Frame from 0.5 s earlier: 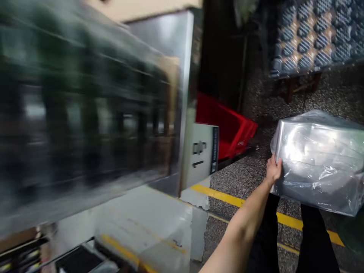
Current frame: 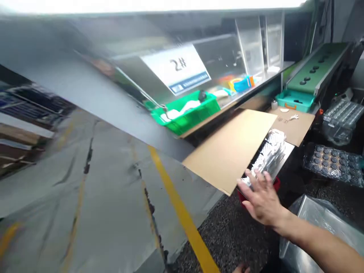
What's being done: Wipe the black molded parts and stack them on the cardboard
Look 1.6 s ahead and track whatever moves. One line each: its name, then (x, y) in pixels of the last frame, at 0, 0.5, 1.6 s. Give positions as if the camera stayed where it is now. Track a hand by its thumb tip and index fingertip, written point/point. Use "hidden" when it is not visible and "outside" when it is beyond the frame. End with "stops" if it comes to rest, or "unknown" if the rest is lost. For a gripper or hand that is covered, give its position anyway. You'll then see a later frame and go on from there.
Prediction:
plain cardboard sheet: (230, 149) (199, 141) (324, 247)
right hand: (249, 199)/(242, 182) (232, 204)/(216, 186) outside

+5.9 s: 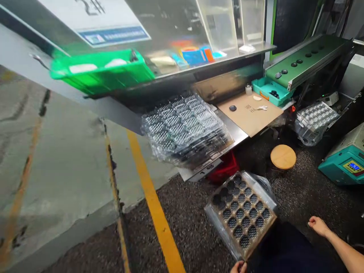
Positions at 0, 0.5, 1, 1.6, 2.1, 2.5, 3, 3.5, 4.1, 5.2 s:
folded white label sheet: (247, 49) (247, 49) (247, 49) (247, 49) (247, 62) (277, 103) (290, 110) (287, 108) (281, 110) (285, 118)
right hand: (313, 224)/(314, 226) (315, 176)/(317, 177) (314, 138)/(314, 141) (263, 69)/(261, 66) (252, 54)/(249, 56) (289, 92)/(285, 87) (302, 92)/(300, 97) (298, 95)/(297, 98) (296, 105)/(295, 105) (292, 111)/(289, 110)

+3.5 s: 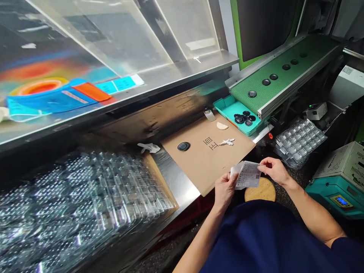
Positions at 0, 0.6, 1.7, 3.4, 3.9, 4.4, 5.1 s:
folded white label sheet: (246, 174) (234, 181) (240, 195) (232, 178) (218, 177) (190, 169) (148, 48)
white printed sticker: hidden hidden hidden (219, 204) (189, 200) (164, 199) (143, 213)
left hand: (237, 172)/(230, 184) (215, 167)/(222, 166) (238, 184)/(240, 184) (241, 183)/(238, 185) (211, 173)/(216, 169) (183, 171)/(187, 165) (158, 187)/(165, 180)
right hand: (257, 168)/(259, 167) (254, 189)/(250, 191) (250, 189)/(245, 189) (223, 194)/(224, 189) (226, 183)/(229, 180) (194, 166)/(192, 161) (132, 61)/(146, 54)

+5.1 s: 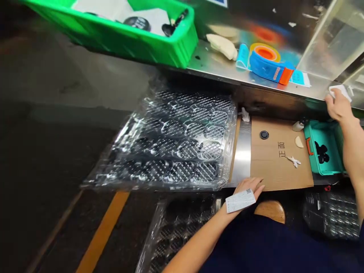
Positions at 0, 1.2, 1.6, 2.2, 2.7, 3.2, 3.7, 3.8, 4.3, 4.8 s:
white printed sticker: (240, 200) (236, 203) (284, 125) (278, 122) (272, 117) (271, 114) (269, 114) (270, 114) (277, 110) (288, 114)
blue printed sticker: (298, 77) (298, 77) (298, 77) (302, 99) (299, 103) (301, 99) (303, 98) (304, 97) (359, 102) (337, 146)
strip of blue labels: (293, 77) (293, 77) (296, 89) (297, 91) (294, 95) (295, 92) (296, 92) (296, 93) (299, 93) (301, 89)
left hand: (261, 188)/(263, 182) (254, 201)/(256, 197) (304, 116)/(312, 97) (302, 109)/(309, 102) (301, 99)/(295, 105) (299, 98)/(294, 103) (297, 99)/(296, 103) (298, 99)/(296, 103) (305, 92)/(304, 107) (312, 96)/(309, 108)
right hand: (327, 95)/(332, 92) (309, 104)/(305, 95) (313, 100)/(308, 103) (312, 107)/(309, 109) (305, 113)/(304, 112) (297, 106)/(298, 105) (301, 102)/(299, 107) (302, 102)/(300, 107) outside (353, 147)/(347, 149)

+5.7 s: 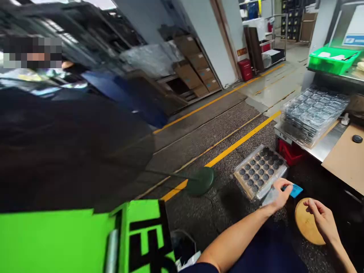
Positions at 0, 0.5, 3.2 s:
white printed sticker: (269, 197) (200, 216) (157, 80)
blue printed sticker: (295, 190) (234, 194) (170, 79)
left hand: (290, 187)/(292, 187) (227, 189)/(230, 189) (165, 75)/(169, 81)
right hand: (308, 202)/(304, 206) (241, 194)/(243, 193) (191, 82)/(193, 86)

